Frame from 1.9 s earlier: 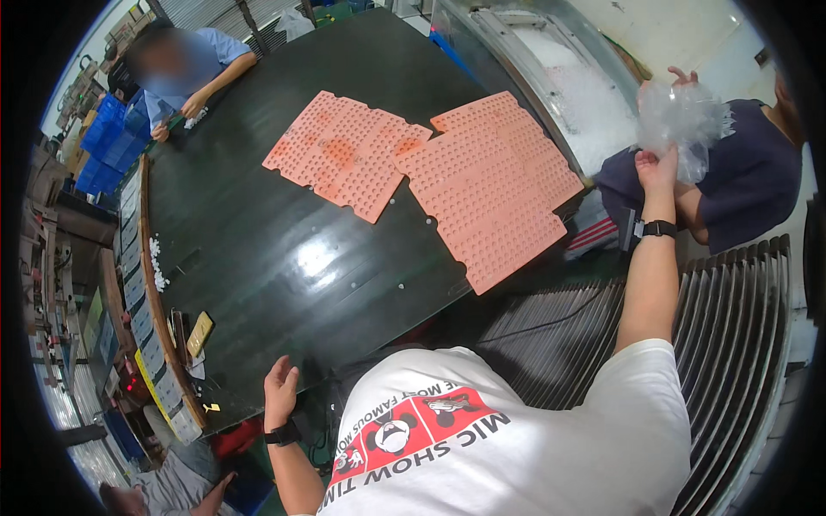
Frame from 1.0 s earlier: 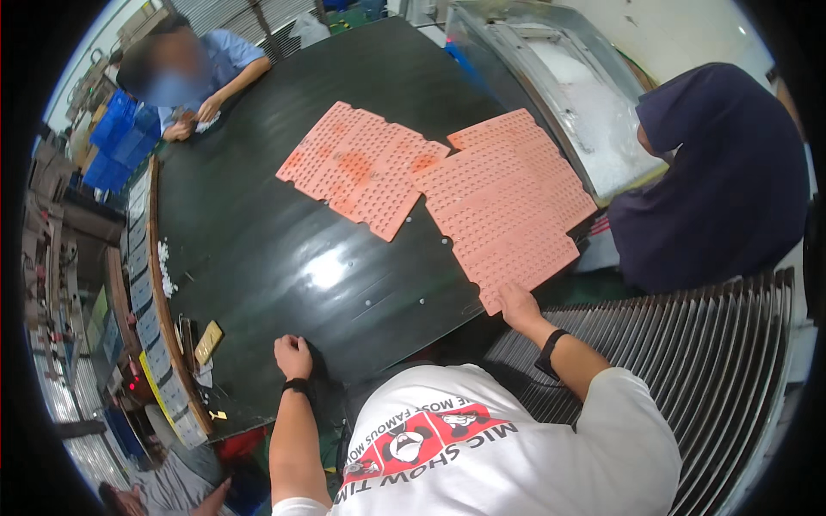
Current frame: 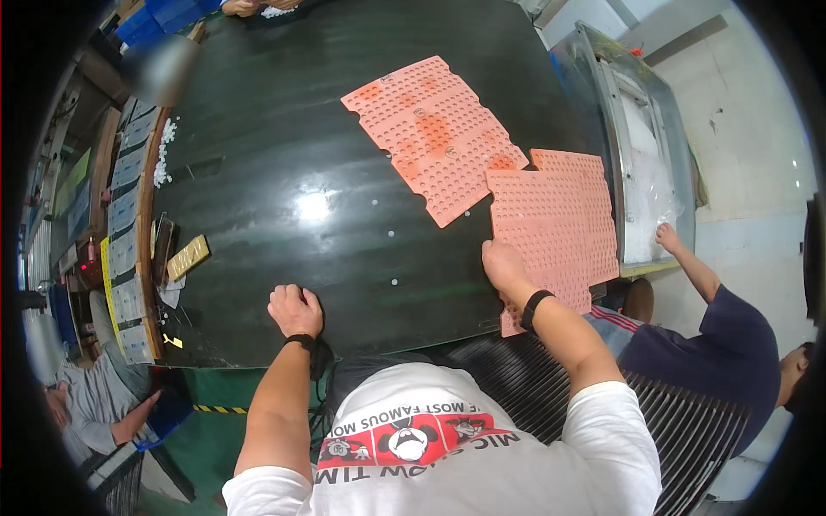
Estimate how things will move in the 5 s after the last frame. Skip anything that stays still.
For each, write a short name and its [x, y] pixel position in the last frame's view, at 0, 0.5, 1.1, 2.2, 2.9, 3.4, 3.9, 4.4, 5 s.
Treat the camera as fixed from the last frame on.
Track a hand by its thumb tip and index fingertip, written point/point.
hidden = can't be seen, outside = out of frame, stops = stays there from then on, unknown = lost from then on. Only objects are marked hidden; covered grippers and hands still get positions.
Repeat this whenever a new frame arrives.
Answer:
small white disc: [394, 281] [394, 281] [376, 276] hidden hidden hidden hidden hidden hidden
right hand: [489, 253]/[491, 251] [467, 218]/[469, 216] [389, 287]/[390, 281] [377, 200]/[379, 200] [434, 214]/[438, 216] [656, 186]/[656, 197] [393, 165]/[393, 158] [431, 157]/[431, 155] [407, 161]/[410, 155]

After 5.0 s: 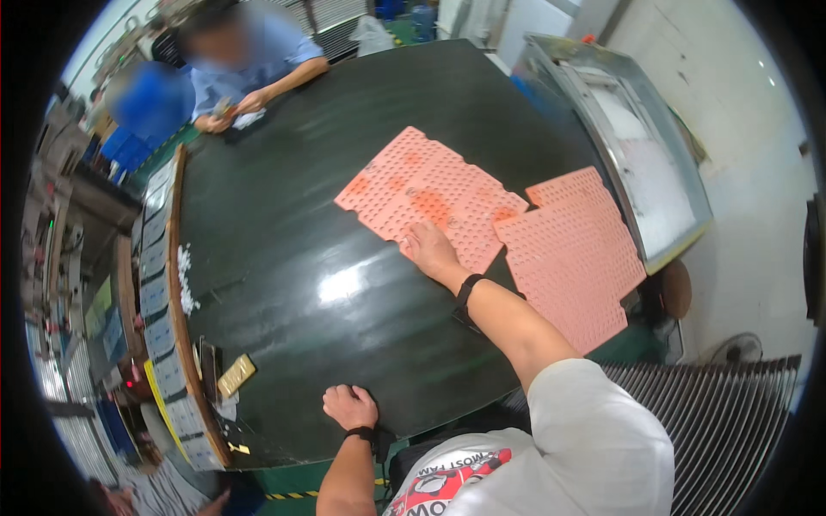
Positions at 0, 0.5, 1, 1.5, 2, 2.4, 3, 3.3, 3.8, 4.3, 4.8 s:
pink perforated tray with orange stains: [430, 205] [430, 205] [430, 205] [430, 205] [430, 205] [404, 215] [362, 303] [367, 303] [373, 297] [368, 303] [366, 303]
left hand: [356, 389]/[351, 392] [349, 390]/[344, 392] [347, 389]/[344, 393] [349, 390]/[344, 392] [350, 386]/[346, 390] [356, 385]/[350, 389] [369, 381]/[343, 377] [372, 379]/[349, 375] [378, 374]/[355, 371] [372, 377]/[349, 374] [370, 377]/[346, 373]
right hand: [414, 240]/[416, 233] [550, 260]/[550, 256] [533, 258]/[533, 255] [553, 248]/[557, 245] [440, 284]/[475, 260] [401, 330]/[415, 286] [421, 337]/[421, 326] [421, 329]/[422, 325] [426, 322]/[430, 316] [422, 325]/[422, 320] [418, 331]/[423, 326]

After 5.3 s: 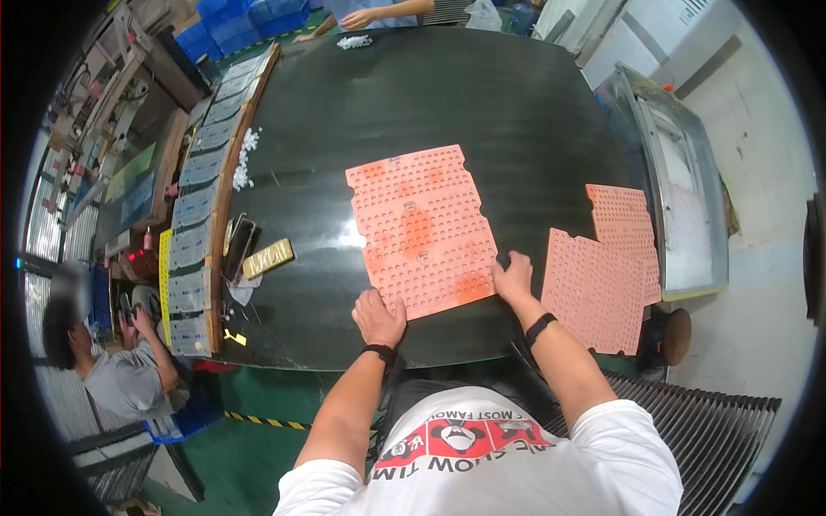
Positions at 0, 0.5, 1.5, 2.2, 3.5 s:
pink perforated tray with orange stains: [419, 230] [411, 257] [587, 299] [616, 278] [625, 269]
left hand: [399, 302]/[377, 290] [350, 293]/[338, 302] [508, 298]/[500, 279] [413, 298]/[408, 296] [420, 317]/[406, 314]
right hand: [492, 262]/[503, 253] [453, 307]/[465, 310] [560, 355]/[544, 356] [578, 319]/[566, 305] [634, 313]/[642, 316]

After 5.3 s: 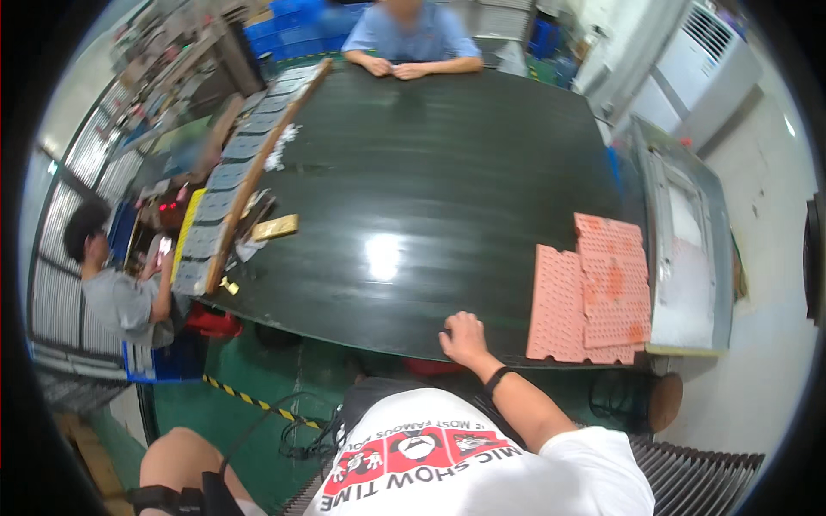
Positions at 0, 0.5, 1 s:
right hand: [441, 335]/[447, 329] [464, 305]/[476, 311] [482, 286]/[493, 293]

